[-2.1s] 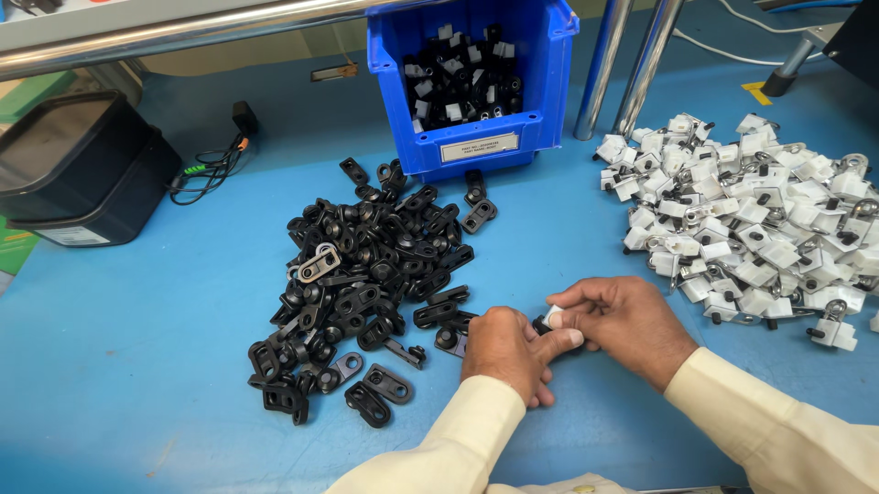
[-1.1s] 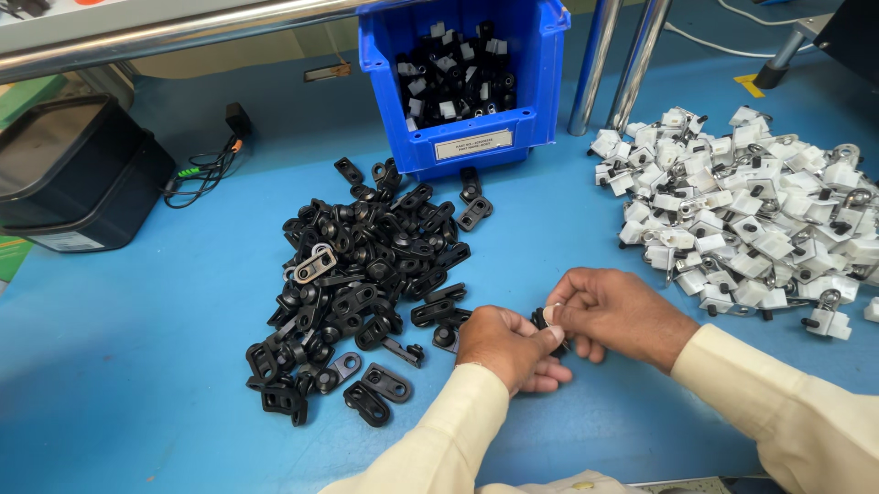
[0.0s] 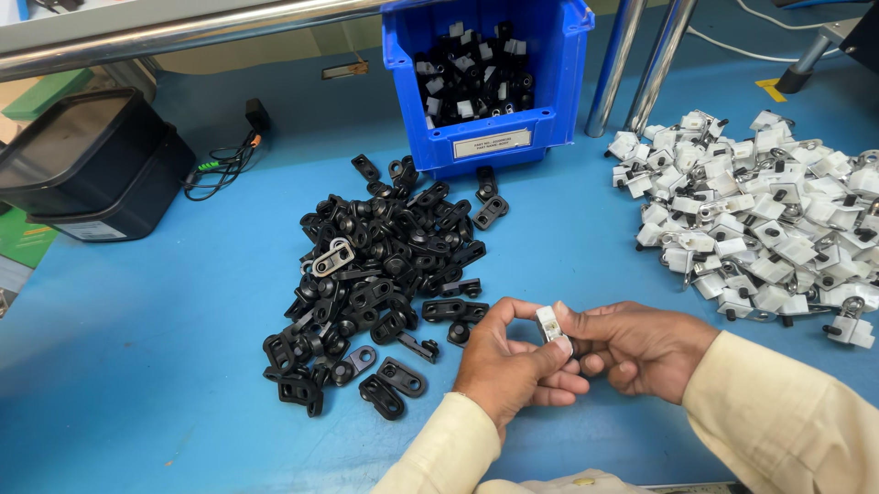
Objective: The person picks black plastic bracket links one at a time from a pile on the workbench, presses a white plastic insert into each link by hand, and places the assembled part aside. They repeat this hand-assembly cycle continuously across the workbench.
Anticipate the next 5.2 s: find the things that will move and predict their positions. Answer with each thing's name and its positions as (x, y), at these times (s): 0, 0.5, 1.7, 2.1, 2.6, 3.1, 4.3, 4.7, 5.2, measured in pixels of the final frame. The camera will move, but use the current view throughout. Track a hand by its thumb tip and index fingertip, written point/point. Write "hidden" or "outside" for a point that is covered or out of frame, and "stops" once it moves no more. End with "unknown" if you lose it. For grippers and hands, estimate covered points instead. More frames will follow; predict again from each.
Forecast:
black plastic bracket link: (556, 339) (535, 333) (538, 318) (549, 329) (556, 315) (558, 307) (553, 316) (558, 324) (558, 331)
white plastic insert with metal tab: (551, 325) (533, 327) (534, 316) (552, 329) (557, 309) (561, 305) (557, 312) (562, 320) (564, 328)
left hand: (562, 343)/(544, 318) (545, 341)/(533, 319) (548, 327)/(526, 307) (550, 333)/(527, 311) (538, 309)/(553, 322) (559, 313)/(556, 325) (561, 317)/(567, 324) (563, 329)/(551, 327) (570, 332)/(558, 340)
right hand: (561, 309)/(574, 341) (563, 342)/(552, 331) (563, 315)/(551, 336) (564, 322)/(568, 335) (582, 296)/(576, 319) (576, 303)/(569, 322) (582, 295)/(573, 322) (581, 294)/(575, 318) (572, 305)/(573, 319)

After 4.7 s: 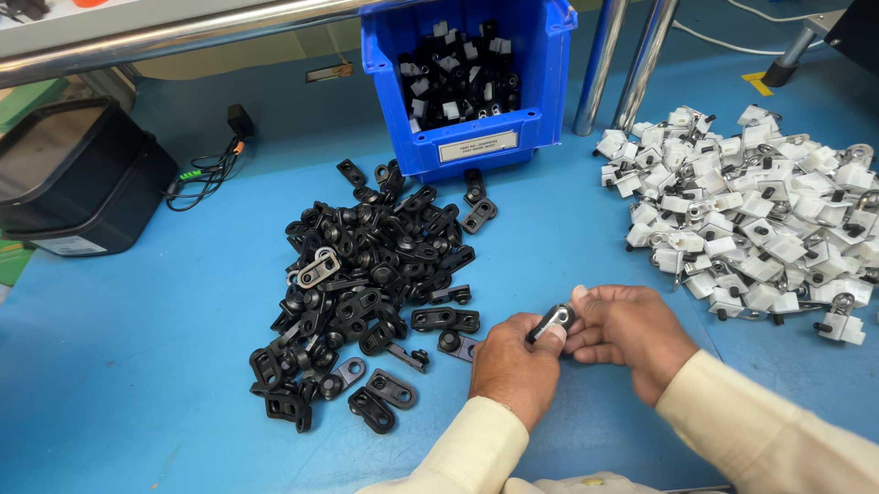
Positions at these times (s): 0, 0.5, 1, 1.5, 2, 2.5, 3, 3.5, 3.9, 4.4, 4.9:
white plastic insert with metal tab: (555, 320) (557, 328) (559, 324) (552, 326) (506, 50) hidden hidden hidden hidden hidden hidden
black plastic bracket link: hidden hidden hidden hidden hidden (491, 254) (529, 338) (518, 342) (547, 370) stops
black plastic bracket link: (479, 215) (479, 215) (479, 215) (479, 215) (479, 215) (502, 231) (538, 313) (537, 310) (523, 313) stops
left hand: (556, 330)/(544, 328) (563, 332)/(552, 340) (551, 315)/(554, 341) (559, 341)/(554, 332) (499, 350)/(500, 340) (502, 360)/(506, 349) (527, 352)/(510, 326) (510, 349)/(502, 326) (543, 369)/(542, 348) (544, 368)/(548, 333) (544, 368)/(527, 339)
right hand: (574, 293)/(568, 317) (565, 304)/(566, 318) (581, 349)/(565, 300) (576, 340)/(564, 327) (524, 179)/(514, 154) (511, 240)/(504, 214) (541, 312)/(547, 304) (540, 299)/(533, 287) (636, 234)/(641, 218) (630, 246)/(619, 234) (601, 296)/(578, 263)

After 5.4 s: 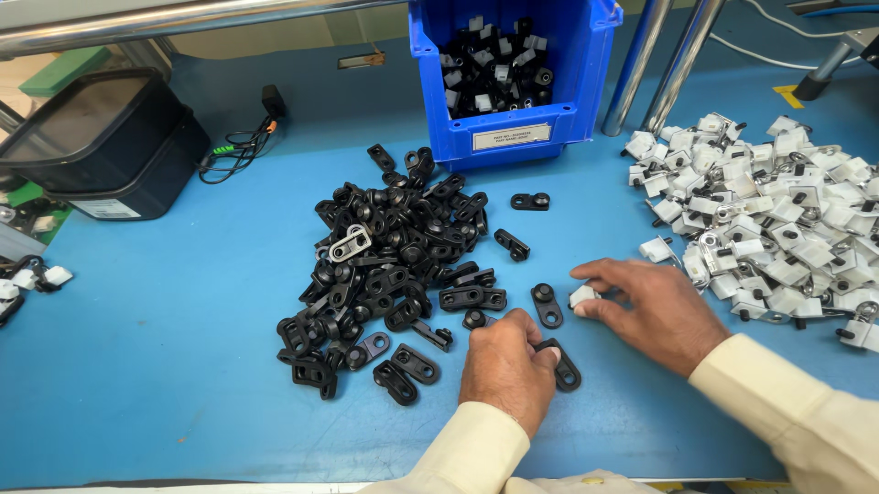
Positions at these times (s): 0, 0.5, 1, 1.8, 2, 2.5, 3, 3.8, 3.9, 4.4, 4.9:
black plastic bracket link: (559, 365) (572, 357) (586, 362) (585, 348) (570, 343) (577, 348) (570, 355) (570, 353) (571, 355) (567, 348) (564, 347)
white plastic insert with metal tab: (584, 296) (603, 298) (592, 335) (572, 343) (570, 336) (566, 328) (563, 329) (562, 329) (563, 327) (572, 329) (564, 328)
left hand: (553, 354)/(535, 345) (561, 344)/(546, 354) (568, 347)/(548, 356) (555, 333)/(549, 337) (566, 343)/(545, 350) (579, 347)/(554, 361) (556, 345)/(549, 362) (555, 341)/(553, 362) (560, 342)/(555, 363) (587, 341)/(565, 364) (568, 344)/(576, 367)
right hand: (580, 310)/(576, 273) (600, 309)/(604, 290) (587, 343)/(595, 320) (573, 356)/(564, 319) (569, 349)/(565, 316) (571, 331)/(563, 317) (564, 333)/(558, 309) (568, 334)/(562, 315) (564, 329)/(562, 311) (570, 330)/(568, 328) (561, 323)/(568, 325)

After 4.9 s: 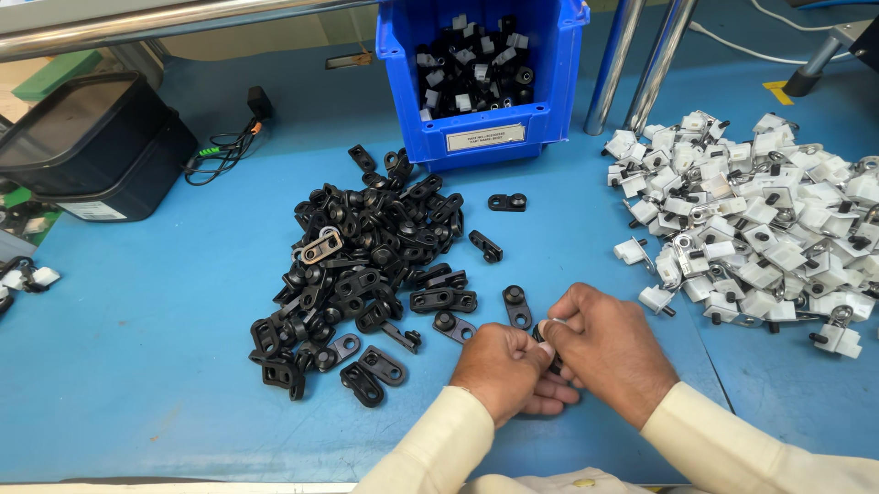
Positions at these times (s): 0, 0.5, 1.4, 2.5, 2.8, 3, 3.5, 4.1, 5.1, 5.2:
black plastic bracket link: (548, 349) (532, 348) (527, 336) (538, 326) (541, 337) (542, 347) (554, 340) (553, 328) (543, 311) (552, 313)
white plastic insert with metal tab: (548, 329) (529, 337) (523, 329) (530, 320) (537, 329) (542, 347) (559, 339) (557, 324) (552, 305) (559, 318)
left hand: (552, 345)/(560, 368) (541, 357)/(519, 335) (534, 346)/(521, 317) (543, 336)/(521, 313) (557, 347)/(525, 320) (560, 347)/(541, 324) (549, 337)/(540, 334) (557, 328)/(543, 341) (564, 310)/(547, 319) (577, 327)/(553, 315)
right hand: (544, 324)/(553, 326) (547, 315)/(554, 352) (560, 359)/(543, 332) (564, 317)/(547, 345) (560, 329)/(556, 350) (561, 340)/(567, 352) (587, 312)/(572, 337) (593, 299)/(573, 332) (581, 314)/(567, 290) (583, 307)/(564, 289)

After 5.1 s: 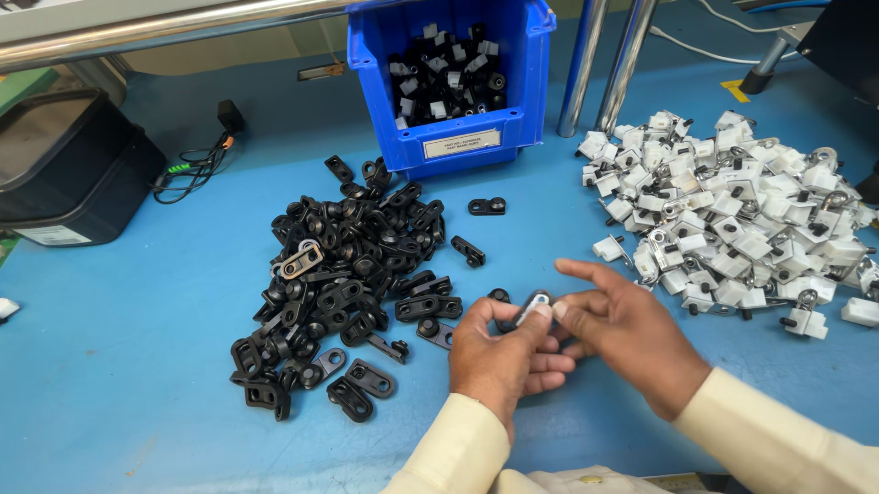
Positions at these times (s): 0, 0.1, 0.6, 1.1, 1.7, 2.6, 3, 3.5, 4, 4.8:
black plastic bracket link: (527, 312) (537, 313) (537, 328) hidden hidden hidden hidden hidden hidden hidden
black plastic bracket link: (500, 299) (500, 299) (500, 299) (500, 299) (513, 357) (520, 356) (552, 343) (537, 336) stops
white plastic insert with metal tab: (608, 248) (608, 248) (608, 248) (608, 248) (608, 248) (554, 281) (560, 316) (543, 323) (541, 330) (534, 316)
left hand: (548, 309)/(532, 319) (561, 325)/(538, 314) (545, 341)/(528, 328) (499, 375)/(497, 370) (515, 358)/(505, 360) (517, 339)/(507, 352) (540, 327)/(524, 336) (523, 327)/(526, 344) (519, 321)/(520, 345) (544, 334)/(529, 356)
right hand: (565, 312)/(549, 289) (566, 305)/(547, 289) (556, 311)/(546, 315) (501, 279)/(502, 263) (579, 274)/(576, 253) (551, 286)/(559, 267) (558, 328)/(563, 304) (541, 339)/(540, 314) (545, 340)/(532, 314) (537, 319)/(528, 304)

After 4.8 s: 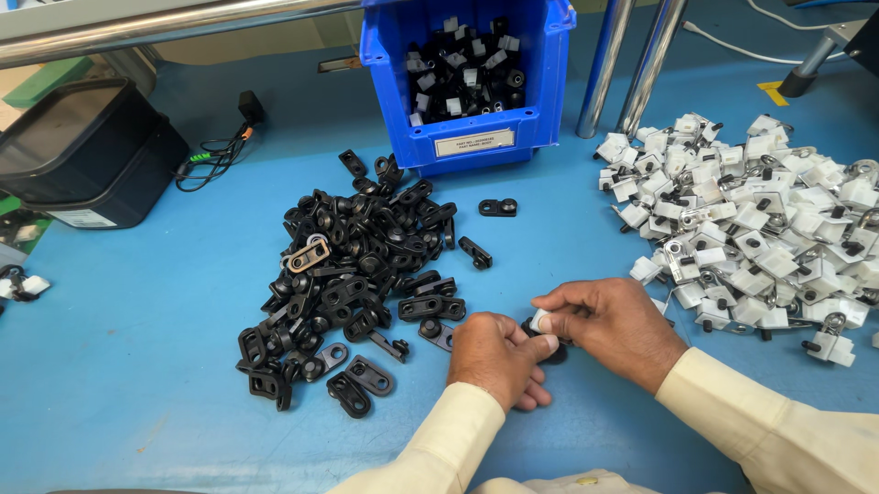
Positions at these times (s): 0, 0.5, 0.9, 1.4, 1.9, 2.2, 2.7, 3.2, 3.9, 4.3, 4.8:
black plastic bracket link: (548, 344) (544, 344) (542, 341) (558, 343) (539, 342) (548, 347) (545, 336) (526, 335) (542, 326) (540, 322) (536, 316)
white plastic insert with metal tab: (543, 321) (538, 323) (545, 322) (555, 326) (536, 332) (543, 337) (545, 328) (522, 328) (537, 325) (539, 321) (535, 317)
left hand: (553, 339)/(536, 361) (533, 331)/(536, 351) (548, 337)/(536, 354) (566, 341)/(559, 355) (543, 347)/(520, 336) (553, 348)/(538, 330) (555, 345)/(542, 310) (534, 343)/(524, 311) (547, 336)/(533, 305) (552, 332)/(536, 305) (551, 324)/(524, 303)
right hand: (547, 323)/(539, 306) (549, 318)/(534, 301) (546, 321)/(539, 306) (549, 310)/(560, 317) (546, 312)/(561, 349) (549, 318)/(562, 344) (556, 322)/(564, 347) (559, 346)/(545, 329) (562, 313)/(548, 331) stops

